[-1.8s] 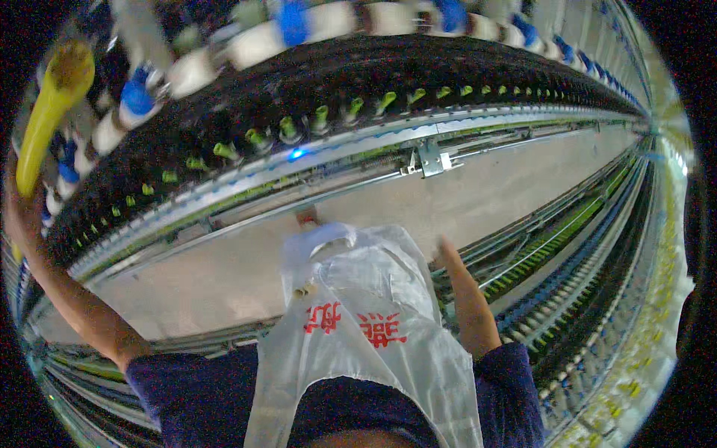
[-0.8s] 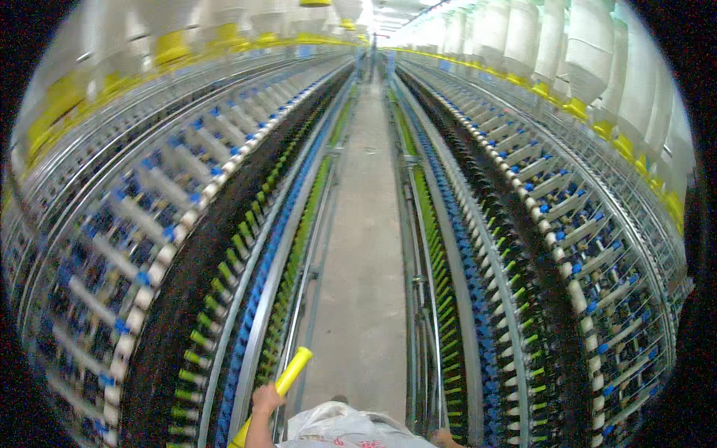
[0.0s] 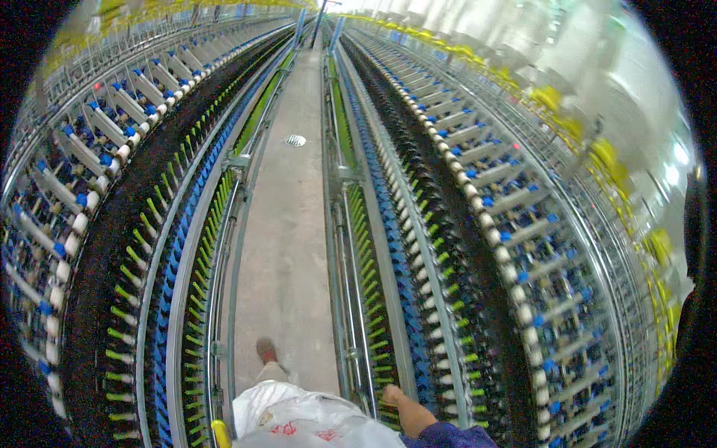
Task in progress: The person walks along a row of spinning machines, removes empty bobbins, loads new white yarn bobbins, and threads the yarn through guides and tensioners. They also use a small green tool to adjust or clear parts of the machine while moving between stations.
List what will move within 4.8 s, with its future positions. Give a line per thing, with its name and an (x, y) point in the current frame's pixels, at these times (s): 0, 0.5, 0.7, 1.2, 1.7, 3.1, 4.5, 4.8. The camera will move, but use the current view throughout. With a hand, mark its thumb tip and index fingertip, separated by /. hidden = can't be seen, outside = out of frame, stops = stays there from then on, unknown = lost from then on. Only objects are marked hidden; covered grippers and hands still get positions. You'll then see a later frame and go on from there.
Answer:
yellow plastic roving tube: (222, 435) (231, 245) (244, 196) (257, 145) (266, 114) (293, 61) (318, 39) (335, 38)
left hand: (244, 431)/(232, 431) (237, 245)/(227, 245) (249, 198)/(239, 198) (248, 189)/(238, 195) (270, 113)/(265, 115) (297, 59)/(294, 60) (321, 39)/(321, 38) (335, 37)/(336, 36)
right hand: (380, 399)/(385, 400) (342, 276)/(346, 278) (346, 266)/(350, 268) (327, 156)/(329, 157) (340, 153)/(339, 157) (327, 82)/(329, 83) (338, 38)/(340, 38) (361, 37)/(364, 35)

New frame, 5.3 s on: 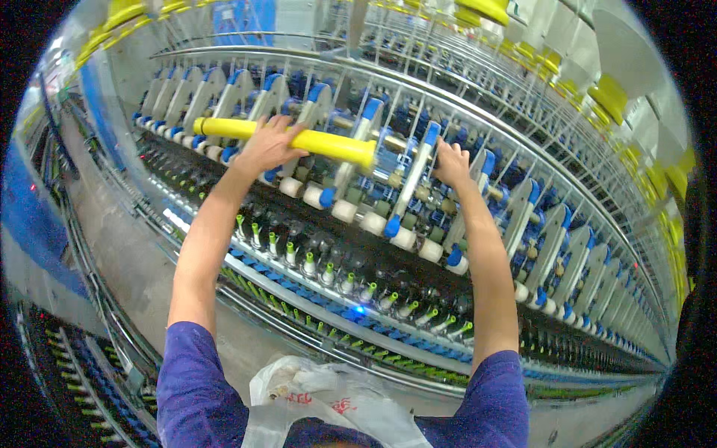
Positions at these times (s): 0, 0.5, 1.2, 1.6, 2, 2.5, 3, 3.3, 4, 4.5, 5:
yellow plastic roving tube: (287, 138) (282, 159) stops
white yarn bobbin on green tube: (369, 291) (369, 291) (369, 291) (369, 291) (369, 291) (369, 291) (372, 290) (383, 283) (345, 271) (360, 287) (362, 290)
left hand: (303, 156)/(301, 129) (309, 221)/(317, 212) (299, 339)/(301, 338) (279, 366)/(278, 366) (281, 364)/(284, 361) (317, 339)/(319, 335) (373, 304)/(370, 290) (388, 287)/(385, 279) (348, 295)/(346, 242) (361, 312)/(362, 261) (369, 312)/(373, 267)
right hand: (439, 168)/(440, 138) (443, 207)/(441, 200) (427, 223)/(420, 209) (434, 225)/(430, 207) (350, 321)/(345, 315) (340, 332)/(343, 331) (332, 341)/(333, 337) (353, 345)/(356, 341) (370, 337)/(364, 342) (377, 276)/(376, 277) (383, 291)/(382, 285)

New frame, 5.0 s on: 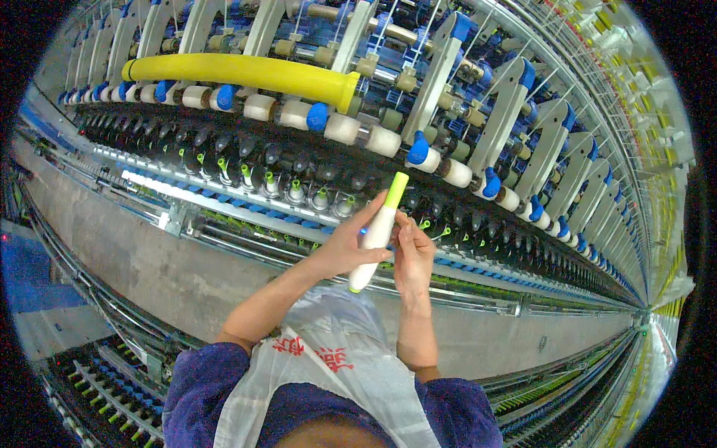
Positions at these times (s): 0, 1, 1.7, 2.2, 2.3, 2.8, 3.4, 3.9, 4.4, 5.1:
white yarn bobbin on green tube: (379, 232) (357, 249) (414, 258) (413, 260) (410, 256) (282, 252) (243, 261) (242, 260) (255, 245) (369, 224)
left hand: (388, 256)/(385, 195) (364, 252)/(372, 223) (412, 229)/(419, 226) (406, 286)/(424, 221) (403, 281)/(419, 221) (290, 260)/(293, 253) (253, 236)/(259, 237) (243, 227)/(248, 227) (258, 229)/(258, 220) (351, 228)/(359, 215)
right hand: (400, 225)/(397, 216) (397, 258)/(411, 228) (434, 300)/(395, 285) (432, 270)/(436, 255) (420, 263)/(425, 253) (431, 248)/(431, 252) (407, 237)/(406, 226) (368, 224)/(375, 208) (369, 235)/(370, 223) (376, 203)/(377, 205)

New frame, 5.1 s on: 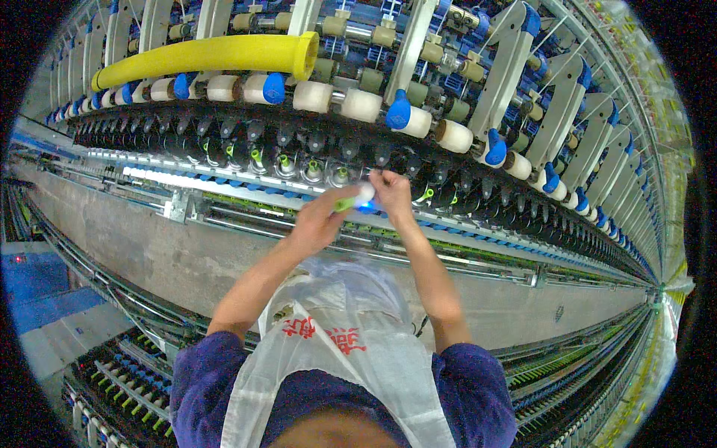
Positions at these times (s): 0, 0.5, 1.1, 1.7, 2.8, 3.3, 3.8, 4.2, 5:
yellow plastic roving tube: (204, 55) (204, 55) (204, 55) (204, 55) (204, 55) (204, 55) (204, 55) (224, 31) (65, 283)
white yarn bobbin on green tube: (356, 199) (372, 184) (371, 185) (371, 185) hidden hidden hidden hidden hidden
left hand: (342, 203)/(349, 187) (375, 197)/(373, 180) (343, 236)/(338, 233) (428, 179)/(425, 167) (419, 131)/(422, 128) (373, 175)/(371, 174) (301, 290)/(307, 284) (193, 327)/(198, 331) (63, 269)/(61, 273)
right hand: (373, 172)/(375, 174) (408, 143)/(394, 144) (442, 156)/(432, 155) (470, 101)/(471, 85) (436, 268)/(439, 259) (411, 258)/(409, 246) (292, 245)/(283, 232) (243, 44)/(231, 5) (55, 251)/(49, 250)

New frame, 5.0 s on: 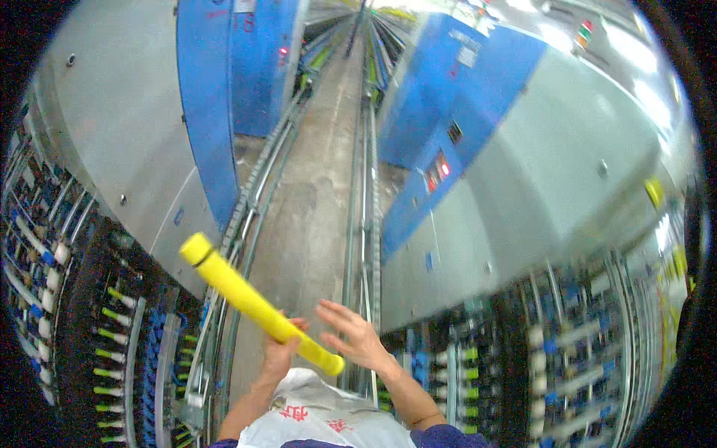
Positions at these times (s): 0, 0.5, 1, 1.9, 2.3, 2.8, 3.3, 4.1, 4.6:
yellow plastic roving tube: (262, 310) (280, 142) (311, 113) (334, 67) (328, 61) (337, 49) (338, 44) (358, 37) (374, 33)
left hand: (297, 342)/(281, 315) (294, 155)/(287, 148) (314, 117)/(311, 111) (336, 68)/(334, 66) (332, 61)/(328, 61) (341, 49)/(340, 48) (341, 44)/(339, 43) (358, 36)/(358, 35) (374, 32)/(377, 32)
right hand: (331, 335)/(327, 309) (383, 292)/(387, 294) (366, 155)/(366, 153) (372, 121)/(374, 123) (360, 74)/(360, 75) (370, 83)/(371, 85) (362, 56)/(363, 58) (370, 56)/(371, 59) (377, 38)/(379, 39)

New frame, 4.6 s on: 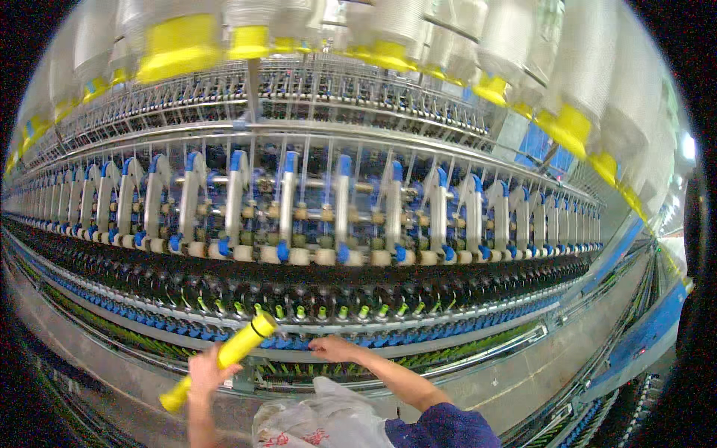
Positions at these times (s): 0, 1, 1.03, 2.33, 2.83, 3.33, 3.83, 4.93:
yellow plastic roving tube: (220, 361) (150, 224) stops
white yarn bobbin on green tube: hidden hidden hidden (285, 317) (285, 317) (287, 318) (282, 311) (251, 327)
left hand: (241, 369)/(216, 345) (265, 285)/(265, 271) (269, 280)/(269, 266) (271, 366)/(268, 363) (266, 388)/(269, 386) (288, 323)/(276, 308) (278, 291)/(276, 277) (252, 335)/(240, 289)
right hand: (313, 353)/(308, 345) (288, 186)/(278, 167) (286, 185)/(276, 166) (291, 364)/(292, 361) (290, 361)/(292, 356) (293, 369)/(291, 369) (303, 351)/(310, 334) (258, 315)/(257, 311)

